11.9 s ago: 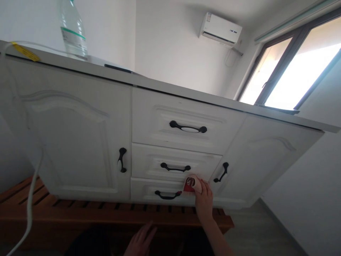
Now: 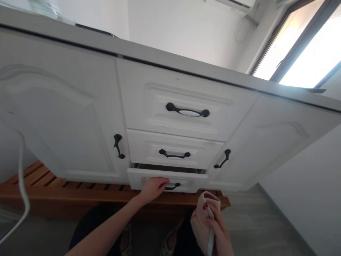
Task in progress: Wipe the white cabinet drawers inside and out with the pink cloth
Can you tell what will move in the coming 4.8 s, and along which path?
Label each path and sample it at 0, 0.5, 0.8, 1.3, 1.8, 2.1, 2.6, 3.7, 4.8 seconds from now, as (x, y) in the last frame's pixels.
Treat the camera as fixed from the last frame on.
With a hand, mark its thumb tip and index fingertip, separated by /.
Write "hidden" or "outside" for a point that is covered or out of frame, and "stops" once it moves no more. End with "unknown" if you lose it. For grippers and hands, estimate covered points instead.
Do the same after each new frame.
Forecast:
pink cloth: (207, 212) (162, 180) (134, 169) (193, 174) (186, 175) (145, 175) (131, 179) (135, 176) (127, 185)
left hand: (165, 184)/(169, 184) (164, 196)/(167, 191) (121, 239)/(134, 222) (94, 218)/(85, 218) (95, 216)/(88, 217) (94, 215)/(88, 216) (92, 216)/(87, 218) (93, 216)/(87, 217) (98, 211)/(90, 218)
right hand: (208, 216)/(207, 207) (161, 191)/(156, 181) (130, 175)/(126, 169) (195, 180)/(192, 173) (187, 181)/(184, 173) (150, 177)/(148, 170) (132, 185)/(130, 183) (135, 181)/(130, 178) (129, 190)/(126, 186)

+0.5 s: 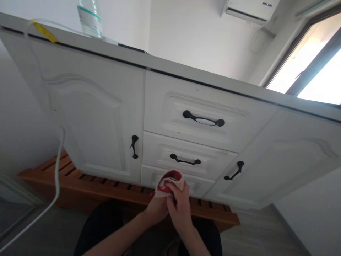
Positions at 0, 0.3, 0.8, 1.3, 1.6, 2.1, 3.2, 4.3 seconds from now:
pink cloth: (169, 183) (143, 169) (200, 182) (194, 182) (153, 176) (140, 179) (143, 177) (135, 184)
left hand: (170, 201)/(174, 196) (124, 238)/(138, 223) (104, 213)/(95, 211) (104, 211)/(97, 210) (104, 210)/(98, 209) (102, 210)/(97, 211) (103, 210)/(97, 210) (107, 206)/(100, 212)
right hand: (169, 195)/(165, 184) (139, 175)/(136, 168) (203, 189)/(200, 181) (195, 188)/(192, 179) (158, 180)/(157, 172) (141, 185)/(139, 182) (143, 182)/(139, 178) (137, 189)/(134, 185)

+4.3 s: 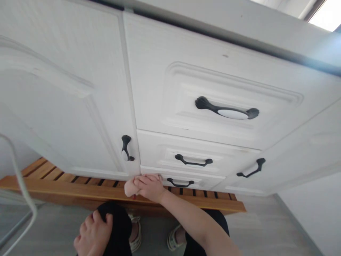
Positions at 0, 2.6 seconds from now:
pink cloth: (136, 186) (190, 236)
left hand: (108, 212)/(100, 217) (127, 242)/(130, 229)
right hand: (139, 191)/(135, 187) (195, 226)/(188, 224)

